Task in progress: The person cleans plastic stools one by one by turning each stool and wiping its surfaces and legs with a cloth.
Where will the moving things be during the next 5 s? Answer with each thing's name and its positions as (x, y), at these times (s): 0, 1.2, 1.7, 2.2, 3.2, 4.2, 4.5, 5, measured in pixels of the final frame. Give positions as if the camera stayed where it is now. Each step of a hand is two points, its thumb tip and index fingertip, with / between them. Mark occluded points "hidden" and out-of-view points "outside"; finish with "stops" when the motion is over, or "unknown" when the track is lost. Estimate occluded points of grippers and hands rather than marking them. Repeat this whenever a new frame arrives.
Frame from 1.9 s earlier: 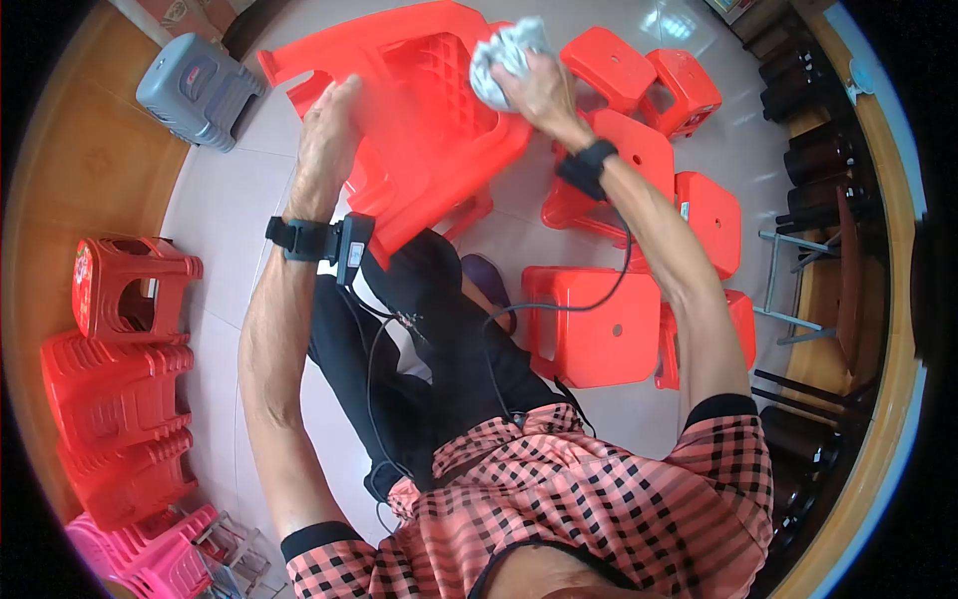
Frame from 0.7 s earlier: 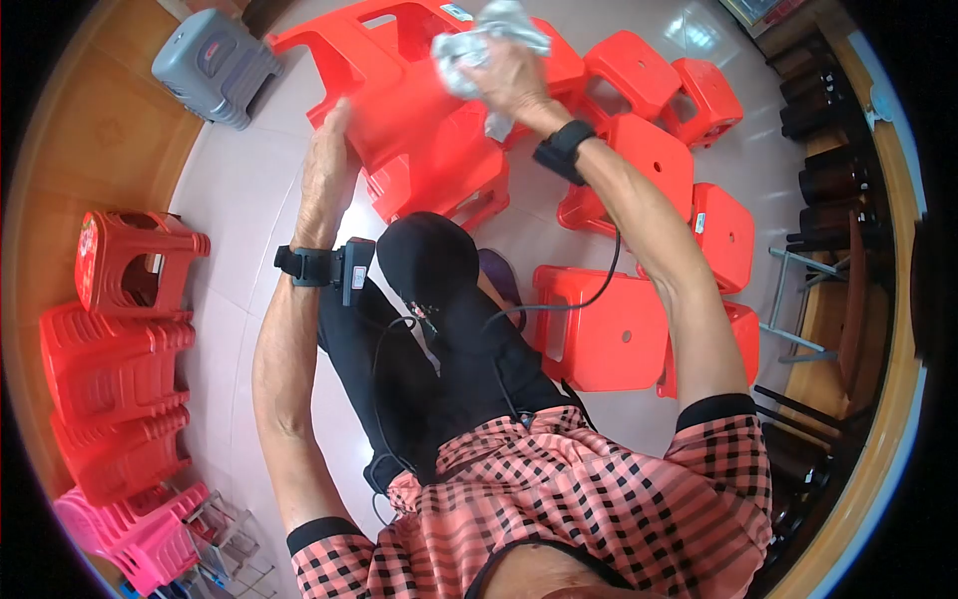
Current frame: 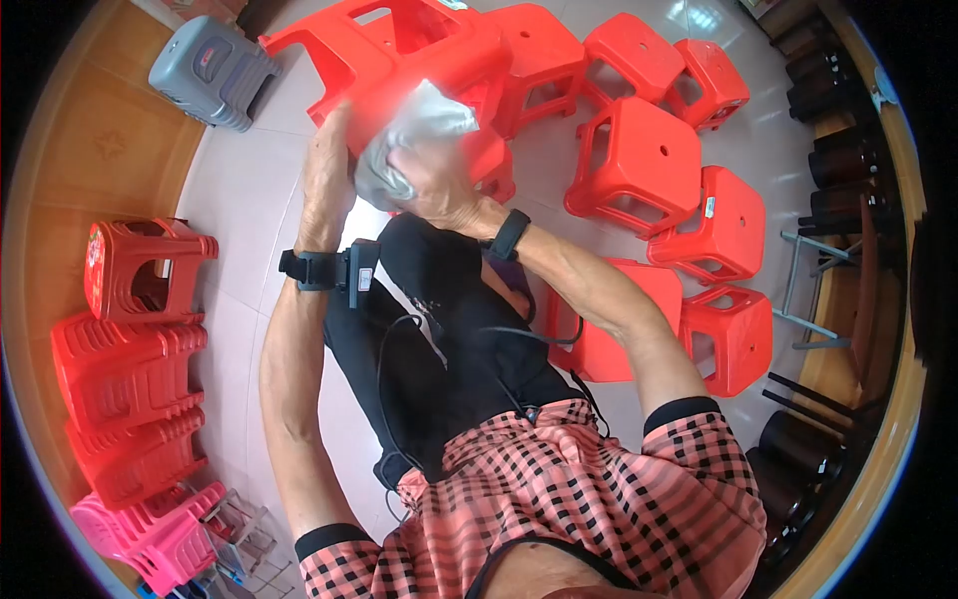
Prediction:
light grey cloth: (407, 138) (477, 161) (464, 22) (454, 65) (396, 52) (463, 42) (501, 95) (366, 169)
red plastic stool: (397, 67) (404, 72) (404, 75) (381, 61) (368, 89) (390, 97) (390, 103) (394, 85)
left hand: (340, 102)/(366, 105) (335, 103)/(355, 109) (335, 102)/(361, 107) (336, 81)/(364, 71) (315, 133)/(341, 131) (308, 147)/(330, 135) (300, 144)/(328, 135) (300, 140)/(333, 132)
right hand: (383, 190)/(394, 163) (458, 160)/(467, 141) (462, 47)/(466, 20) (430, 118)/(439, 86) (377, 49)/(396, 35) (476, 70)/(491, 42) (475, 105)/(505, 79) (345, 224)/(350, 187)

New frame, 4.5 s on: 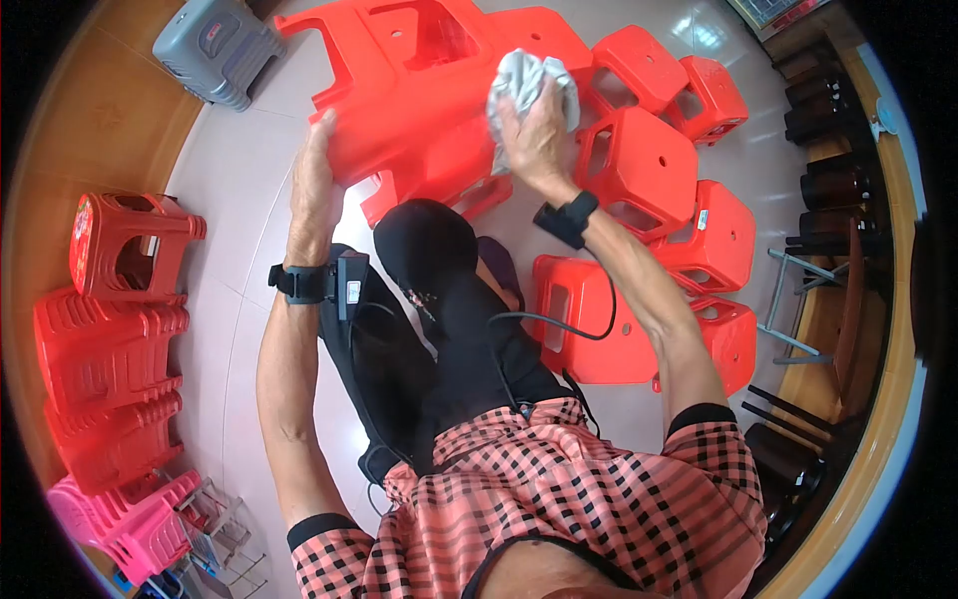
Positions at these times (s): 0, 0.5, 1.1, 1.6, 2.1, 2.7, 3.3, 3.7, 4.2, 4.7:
light grey cloth: (527, 90) (389, 146) (385, 247) (330, 101) (420, 219) (340, 193) (370, 163) (382, 200) (363, 84) (355, 113)
red plastic stool: (412, 87) (418, 70) (413, 63) (410, 62) (414, 74) (415, 94) (413, 98) (413, 91) (404, 84) (385, 90)
left hand: (322, 115)/(349, 110) (322, 111)/(354, 109) (298, 123)/(362, 112) (268, 143)/(344, 105) (327, 159)/(342, 158) (319, 177)/(321, 168) (409, 165)/(416, 160) (355, 208)/(357, 204) (397, 88)/(412, 68) (339, 131)/(349, 110)
right hand: (501, 97)/(531, 76) (360, 201)/(372, 163) (386, 226)/(377, 184) (325, 147)/(334, 102) (406, 212)/(404, 198) (442, 155)/(451, 138) (439, 154)/(435, 161) (442, 154)/(434, 154) (444, 154)/(442, 151) (435, 150)/(428, 151)

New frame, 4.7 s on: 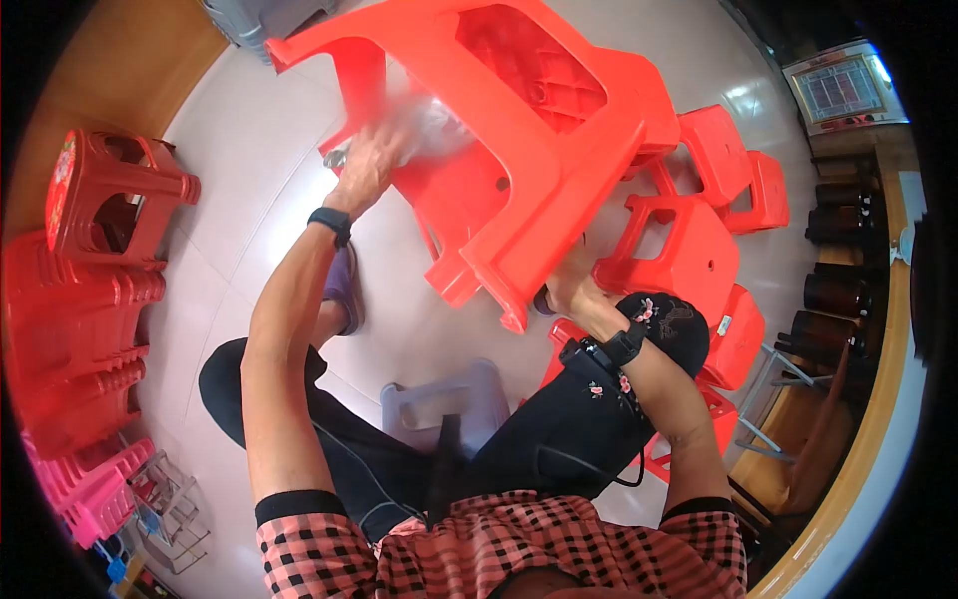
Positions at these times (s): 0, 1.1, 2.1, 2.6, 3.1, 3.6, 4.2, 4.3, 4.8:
light grey cloth: (419, 132) (282, 97) (575, 251) (493, 443) (554, 415) (712, 337) (621, 154) (616, 172) (609, 207)
red plastic stool: (494, 142) (477, 107) (519, 88) (481, 108) (481, 108) (472, 79) (450, 104) (436, 101) (461, 90)
left hand: (392, 148)/(413, 125) (206, 88)/(230, 57) (438, 332)/(444, 249) (462, 477)/(495, 440) (532, 427)/(584, 396) (510, 303)/(481, 232) (362, 185)/(359, 156) (334, 160)/(318, 126) (552, 183)/(568, 149)
right hand: (525, 236)/(516, 234) (529, 223)/(514, 209) (524, 220)/(511, 202) (536, 243)/(529, 246) (538, 308)/(514, 323) (727, 359)/(712, 271) (630, 116)/(646, 92) (620, 143)/(643, 110) (601, 211)/(642, 157)

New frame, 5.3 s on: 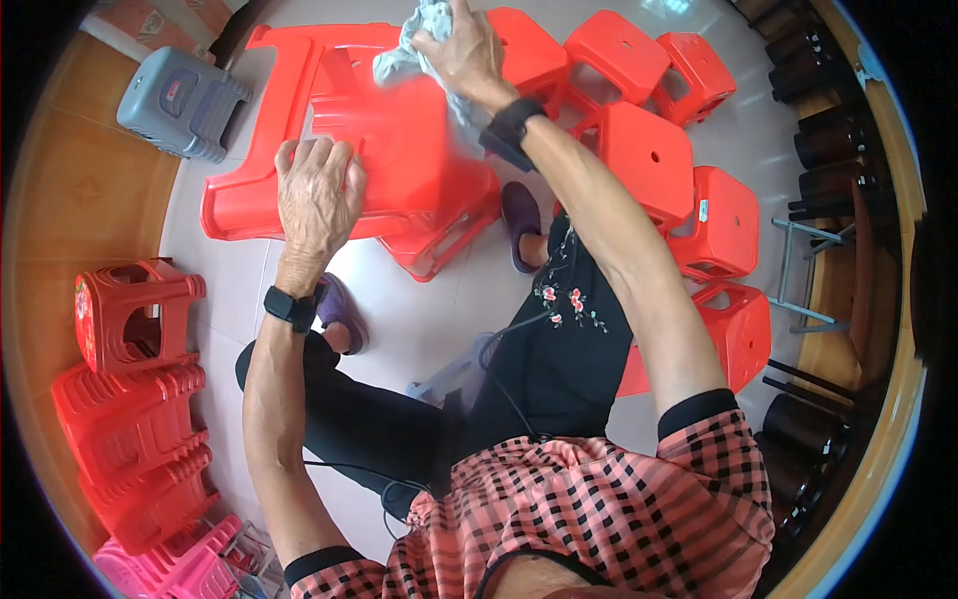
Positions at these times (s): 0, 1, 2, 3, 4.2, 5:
light grey cloth: (422, 48) (465, 172) (377, 190) (259, 255) (284, 225) (337, 278)
red plastic stool: (337, 135) (330, 99) (312, 135) (362, 138) (198, 234) (284, 267)
left hand: (355, 159)/(349, 153) (286, 94)/(287, 118) (236, 208)/(254, 211) (274, 259)/(296, 244) (144, 368)/(150, 337) (228, 308)/(241, 304)
right hand: (415, 42)/(448, 12) (480, 138)/(475, 135) (381, 215)/(385, 143) (264, 260)/(238, 231) (260, 208)/(264, 172) (322, 261)/(325, 247)

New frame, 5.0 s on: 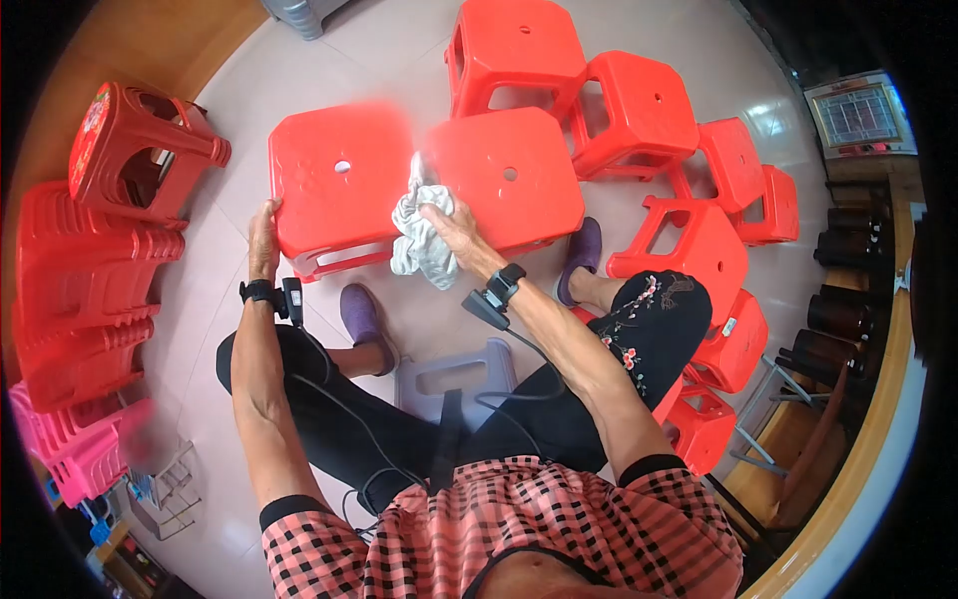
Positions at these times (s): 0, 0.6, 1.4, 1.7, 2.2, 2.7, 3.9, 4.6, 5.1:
light grey cloth: (424, 232) (505, 210) (482, 152) (492, 205) (521, 117) (501, 220) (358, 121) (403, 154) (267, 160)
red plastic stool: (344, 183) (350, 186) (350, 186) (350, 187) (356, 186) (353, 188) (342, 191) (340, 187) (279, 212)
left hand: (272, 200)/(286, 202) (344, 180)/(321, 162) (391, 190)/(367, 168) (391, 189)/(369, 168) (391, 189)/(369, 167) (390, 187)/(368, 168) (390, 191)/(371, 169) (417, 165)/(418, 139) (267, 176)/(257, 173)
right hand: (420, 207)/(424, 193) (512, 177)/(519, 160) (434, 156)/(442, 121) (458, 238)/(448, 220) (527, 118)/(524, 96) (513, 228)/(515, 203) (360, 131)/(363, 106) (493, 171)/(495, 154) (494, 172)/(497, 156)

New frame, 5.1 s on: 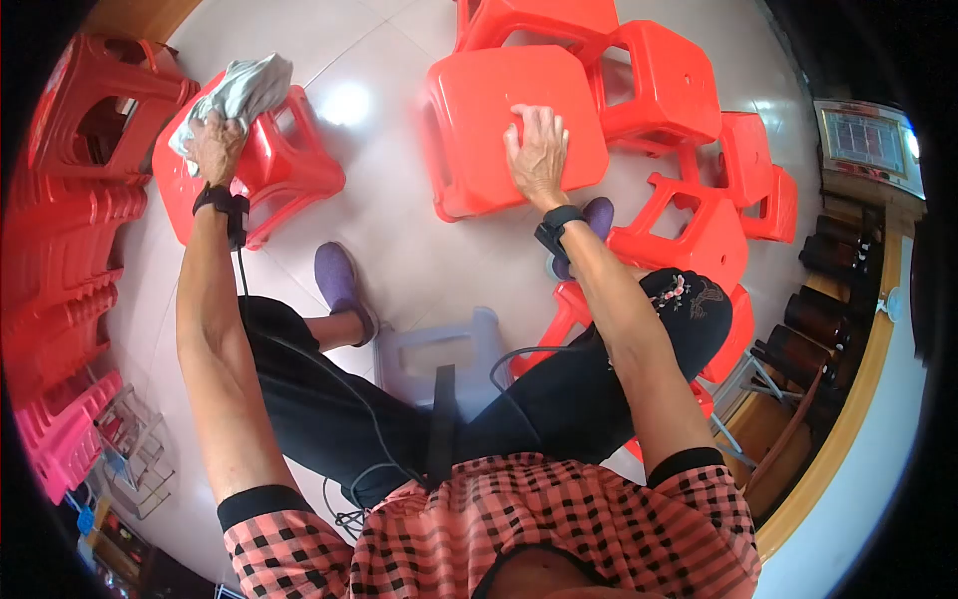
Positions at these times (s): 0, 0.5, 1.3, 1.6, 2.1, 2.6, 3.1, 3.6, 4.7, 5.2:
light grey cloth: (237, 102) (455, 81) (473, 247) (404, 110) (425, 160) (474, 247) (553, 189) (571, 170) (506, 70) (544, 126)
left hand: (235, 120)/(223, 117) (445, 82)/(441, 63) (448, 230)/(446, 225) (396, 109)/(392, 104) (434, 175)/(424, 166) (464, 232)/(464, 229) (510, 149)/(502, 130) (469, 155)/(459, 153) (457, 158)/(454, 160) (457, 161)/(457, 165)
right hand: (512, 130)/(518, 111) (530, 122)/(534, 108) (530, 124)/(533, 113) (526, 126)/(528, 115) (527, 126)/(529, 116) (520, 134)/(525, 127) (557, 173)/(573, 132) (519, 179)/(537, 135) (465, 77)/(493, 37) (509, 136)/(521, 95)

